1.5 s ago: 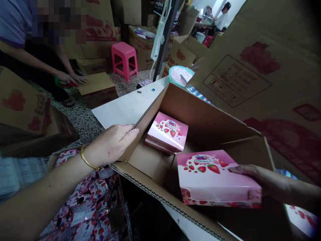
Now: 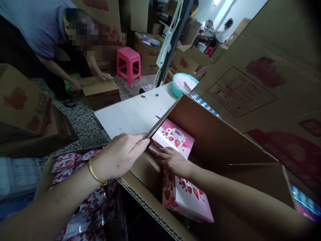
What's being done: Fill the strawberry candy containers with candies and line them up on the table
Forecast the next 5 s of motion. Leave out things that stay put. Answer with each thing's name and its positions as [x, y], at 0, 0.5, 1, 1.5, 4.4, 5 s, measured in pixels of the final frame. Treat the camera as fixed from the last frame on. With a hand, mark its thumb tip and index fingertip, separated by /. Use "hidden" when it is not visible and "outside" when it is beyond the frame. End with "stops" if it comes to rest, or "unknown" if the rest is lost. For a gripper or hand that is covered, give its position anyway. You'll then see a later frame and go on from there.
open brown cardboard carton: [203, 177] [205, 179] [209, 183] [206, 177] hidden [222, 195]
pink strawberry candy box: [186, 195] [186, 195] [189, 188] [199, 192] [142, 151] [142, 151]
pink strawberry candy box: outside outside outside outside hidden [184, 188]
right hand: [163, 168]/[156, 168] [157, 156]/[151, 157] [196, 178]/[189, 186] [209, 181]/[201, 186] outside [198, 189]/[196, 193]

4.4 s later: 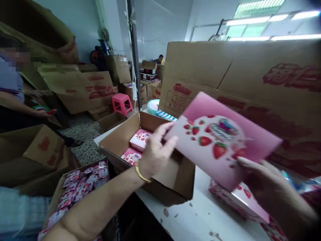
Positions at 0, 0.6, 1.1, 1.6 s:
pink strawberry candy box: [221, 139] [135, 156] [131, 147] [130, 158]
left hand: [179, 138]/[177, 123] [110, 138]/[113, 135] unknown
right hand: [237, 160]/[232, 154] [148, 159]/[149, 163] [159, 141]/[157, 139] [146, 160]/[145, 157]

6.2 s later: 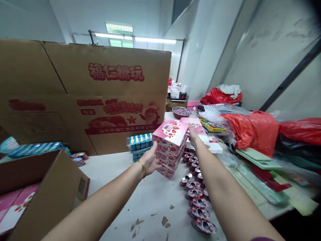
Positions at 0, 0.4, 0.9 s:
pink strawberry candy box: [171, 134] [174, 140] [113, 129]
left hand: [156, 140]/[163, 147] [160, 138]/[167, 145] [60, 134]/[87, 136]

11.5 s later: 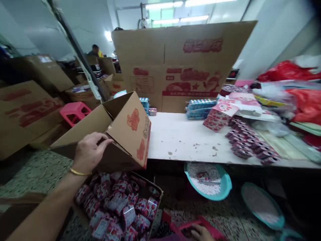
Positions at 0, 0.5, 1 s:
open brown cardboard carton: [110, 134] [157, 131] [193, 119]
left hand: [112, 139]/[110, 139] [174, 154]/[170, 156] [194, 137]/[197, 123]
right hand: [190, 232]/[186, 230] outside [247, 177]/[240, 174]

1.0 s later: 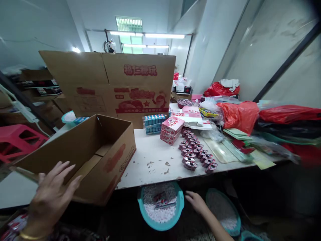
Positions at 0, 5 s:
pink strawberry candy box: [173, 125] [103, 108]
left hand: [86, 180]/[84, 164] [97, 118]/[93, 113]
right hand: [187, 199]/[184, 195] [120, 107]/[117, 101]

